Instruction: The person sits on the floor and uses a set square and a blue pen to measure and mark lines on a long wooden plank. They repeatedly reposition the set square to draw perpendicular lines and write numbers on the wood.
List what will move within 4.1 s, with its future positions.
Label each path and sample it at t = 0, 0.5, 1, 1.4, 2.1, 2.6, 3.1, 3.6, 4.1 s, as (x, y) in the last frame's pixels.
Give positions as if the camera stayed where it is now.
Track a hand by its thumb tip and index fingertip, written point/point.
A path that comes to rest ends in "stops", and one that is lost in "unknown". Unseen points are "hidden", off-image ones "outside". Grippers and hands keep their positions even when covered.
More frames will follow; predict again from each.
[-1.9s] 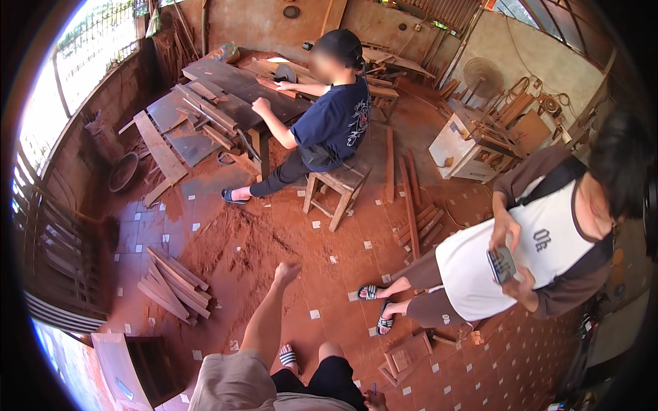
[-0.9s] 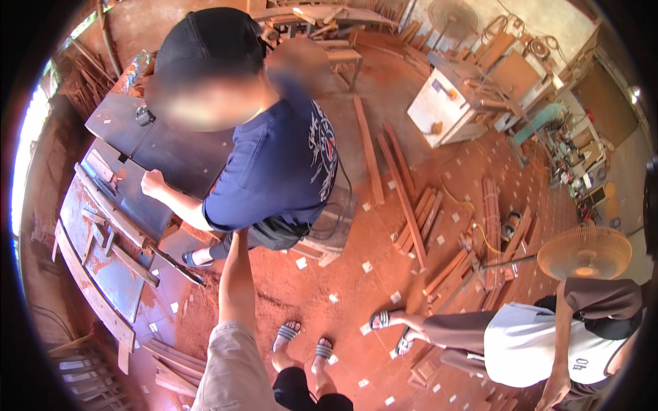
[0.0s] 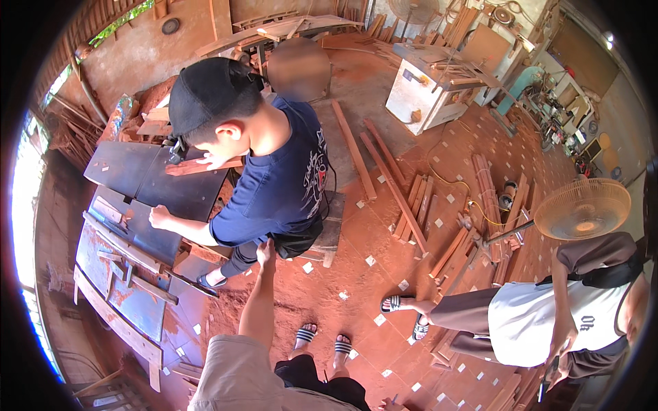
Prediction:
blue pen: (394, 401) outside outside outside hidden hidden outside outside outside
left hand: (271, 239)/(273, 247) (289, 346)/(286, 344) (352, 376)/(348, 376) (400, 402)/(396, 400) outside outside outside outside outside
right hand: (382, 391)/(383, 390) outside outside outside outside outside outside outside outside

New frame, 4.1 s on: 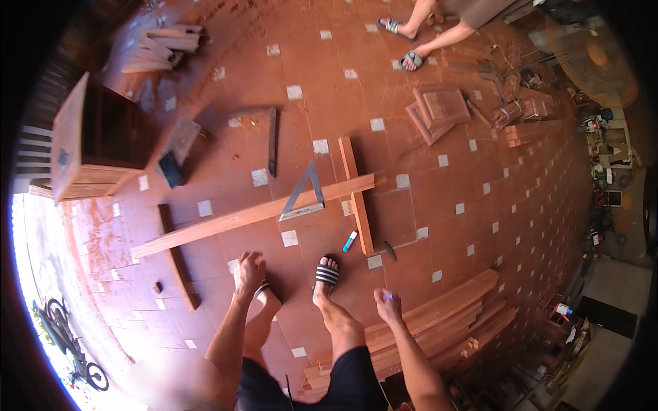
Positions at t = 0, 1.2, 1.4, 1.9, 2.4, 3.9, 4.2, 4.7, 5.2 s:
blue pen: (389, 297) (309, 186) (301, 192) (299, 194) (299, 193) (295, 206) (266, 204) (242, 203) (269, 209)
metal triangular set square: (304, 197) (313, 195) (315, 195) (315, 195) (316, 194) (298, 237) (291, 238) stops
long wooden plank with white lettering: (252, 215) (252, 215) (252, 215) (252, 215) (252, 215) (235, 218) (233, 214) (264, 192) (275, 209)
left hand: (263, 262)/(261, 255) (331, 211)/(331, 203) (330, 214)/(331, 206) (330, 214)/(331, 204) (330, 213)/(330, 208) (283, 254)/(288, 244) (181, 250)/(177, 238) (132, 237)/(124, 221) (153, 237)/(150, 216)
right hand: (377, 292)/(376, 298) (299, 194)/(301, 194) (293, 204)/(296, 201) (292, 205)/(295, 202) (294, 203)/(297, 200) (293, 215)/(282, 199) (266, 219)/(256, 196) (244, 212)/(240, 197) (270, 217)/(269, 206)

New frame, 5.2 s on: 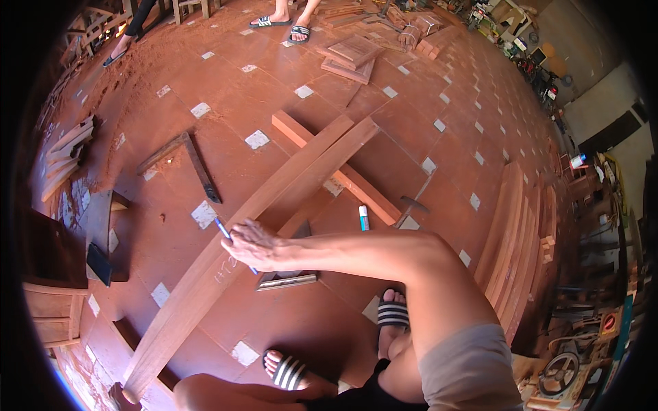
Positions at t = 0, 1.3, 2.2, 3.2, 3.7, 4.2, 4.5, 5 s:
blue pen: (234, 244) hidden (464, 244) (360, 209) (307, 267) (319, 310) (254, 333) (260, 315)
metal triangular set square: (289, 273) (289, 273) (289, 273) (289, 273) (290, 263) (297, 304) (235, 315) (217, 306)
long wooden plank with white lettering: (247, 247) (406, 213) (472, 222) (483, 211) stops
long plain wooden plank: (239, 218) (239, 218) (239, 218) (239, 218) (207, 273) (240, 303) (267, 300) (267, 300)
left hand: (128, 366)/(110, 340) (296, 335)/(301, 300) (414, 309)/(406, 292) (154, 328)/(135, 313) (211, 289)/(186, 278) (225, 306)/(218, 310) (204, 335)/(185, 312) (238, 341)/(229, 326)
right hand: (242, 254)/(231, 239) (410, 217)/(390, 223) (456, 230)/(457, 239) (358, 220)/(350, 209) (307, 278)/(301, 268) (318, 318)/(314, 313) (256, 336)/(247, 333) (249, 315)/(243, 300)

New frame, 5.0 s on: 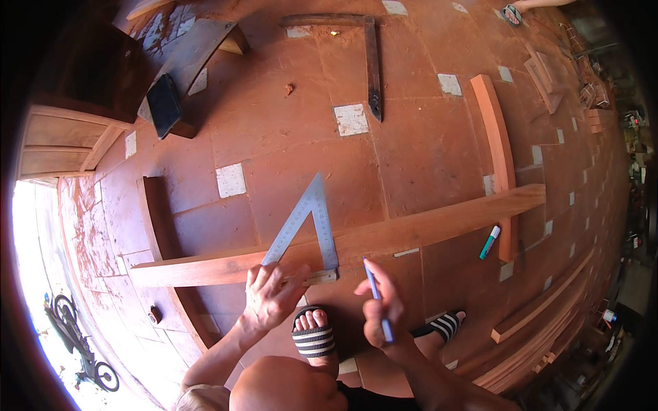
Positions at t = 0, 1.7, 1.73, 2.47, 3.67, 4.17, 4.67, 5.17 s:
blue pen: (377, 301) (391, 296) (391, 298) (366, 282) (365, 311) (258, 305) (243, 292) (240, 288)
metal triangular set square: (305, 238) (328, 240) (328, 240) (301, 243) (238, 272) (203, 262) stops
left hand: (300, 286)/(305, 269) (327, 300)/(335, 276) (327, 300)/(335, 276) (299, 297)/(310, 279) (249, 313)/(253, 303) (211, 306)/(213, 292) stops
right hand: (366, 296)/(362, 265) (374, 280)/(376, 272) (376, 284)/(377, 276) (348, 270)/(347, 263) (342, 302)/(343, 299) (245, 294)/(243, 288) (230, 284)/(231, 275) (229, 281)/(228, 272)

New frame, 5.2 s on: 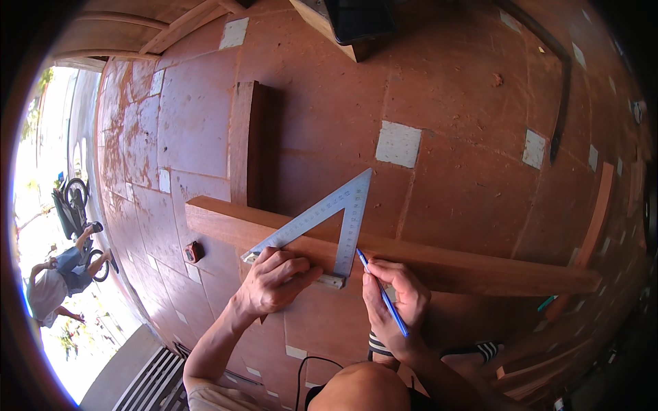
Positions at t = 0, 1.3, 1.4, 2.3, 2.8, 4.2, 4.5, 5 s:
blue pen: (382, 293) (361, 293) (358, 292) (470, 201) (461, 237) (510, 176) (512, 188) (514, 207)
metal triangular set square: (321, 234) (307, 234) (305, 233) (237, 77) (245, 77) (552, 112) (564, 138) (566, 161)
left hand: (301, 282)/(318, 271) (283, 280)/(299, 268) (282, 280)/(297, 269) (272, 185)/(282, 152) (271, 207)/(258, 166) (497, 97)/(516, 117) (515, 115)/(529, 141) (512, 143)/(521, 166)
right hand: (365, 277)/(369, 267) (345, 274)/(348, 266) (343, 275)/(346, 266) (466, 190)/(469, 179) (453, 254)/(459, 229) (486, 209)/(498, 188) (485, 207)/(497, 179) (486, 223)/(508, 167)

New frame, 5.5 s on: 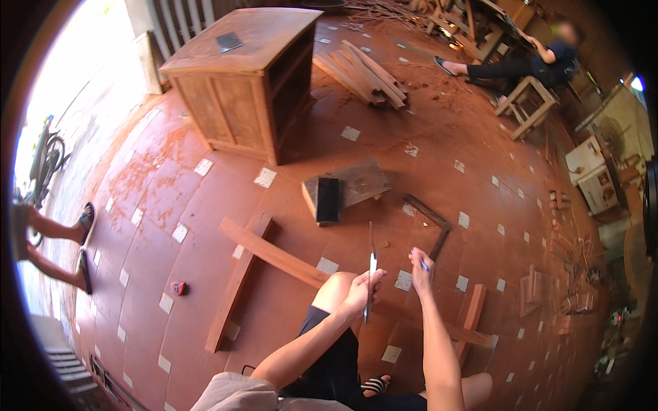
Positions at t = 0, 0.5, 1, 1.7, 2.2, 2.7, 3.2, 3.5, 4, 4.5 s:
blue pen: (424, 265) (411, 204) (409, 201) (496, 244) (484, 340) (459, 352) (450, 345) (448, 343) (447, 344) (454, 347)
metal triangular set square: (370, 275) (353, 269) (350, 271) (350, 263) (400, 264) (408, 318) (414, 321) stops
left hand: (381, 270)/(385, 275) (369, 268)/(376, 273) (369, 269)/(376, 273) (366, 260)/(369, 261) (392, 274)/(389, 266) (399, 341)/(412, 336) (405, 342)/(419, 337) stops
right hand: (415, 251)/(414, 249) (397, 194)/(399, 195) (396, 192)/(396, 196) (478, 245)/(477, 248) (471, 335)/(469, 334) (450, 345)/(452, 344) (442, 338)/(446, 335) (441, 336)/(444, 333) (440, 338)/(444, 335) (446, 340)/(449, 337)

